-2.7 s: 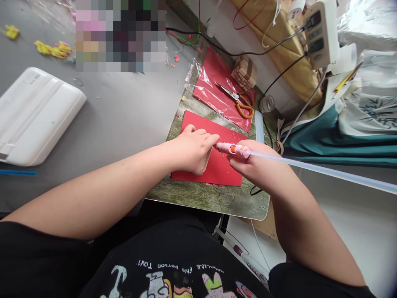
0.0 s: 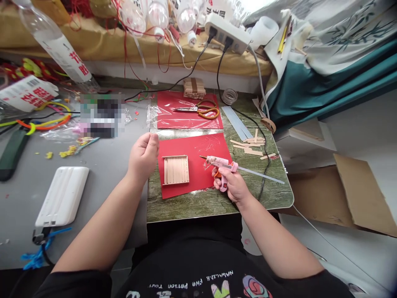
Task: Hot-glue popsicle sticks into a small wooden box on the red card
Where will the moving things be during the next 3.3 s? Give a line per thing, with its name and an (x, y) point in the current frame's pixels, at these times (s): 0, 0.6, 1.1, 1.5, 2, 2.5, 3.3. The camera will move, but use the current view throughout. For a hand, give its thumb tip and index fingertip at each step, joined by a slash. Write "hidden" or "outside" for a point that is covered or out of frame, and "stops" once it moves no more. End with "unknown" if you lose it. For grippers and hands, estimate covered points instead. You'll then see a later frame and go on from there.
left hand: (158, 134)/(154, 150) (150, 141)/(148, 146) (147, 153)/(148, 152) (145, 159)/(137, 162) (143, 172)/(136, 174) (60, 166)/(48, 175) (172, 194)/(166, 158)
right hand: (219, 167)/(216, 169) (220, 168)/(218, 169) (224, 177)/(224, 167) (216, 184)/(211, 176) (164, 195)/(165, 174) (165, 194)/(165, 175) (190, 164)/(192, 168)

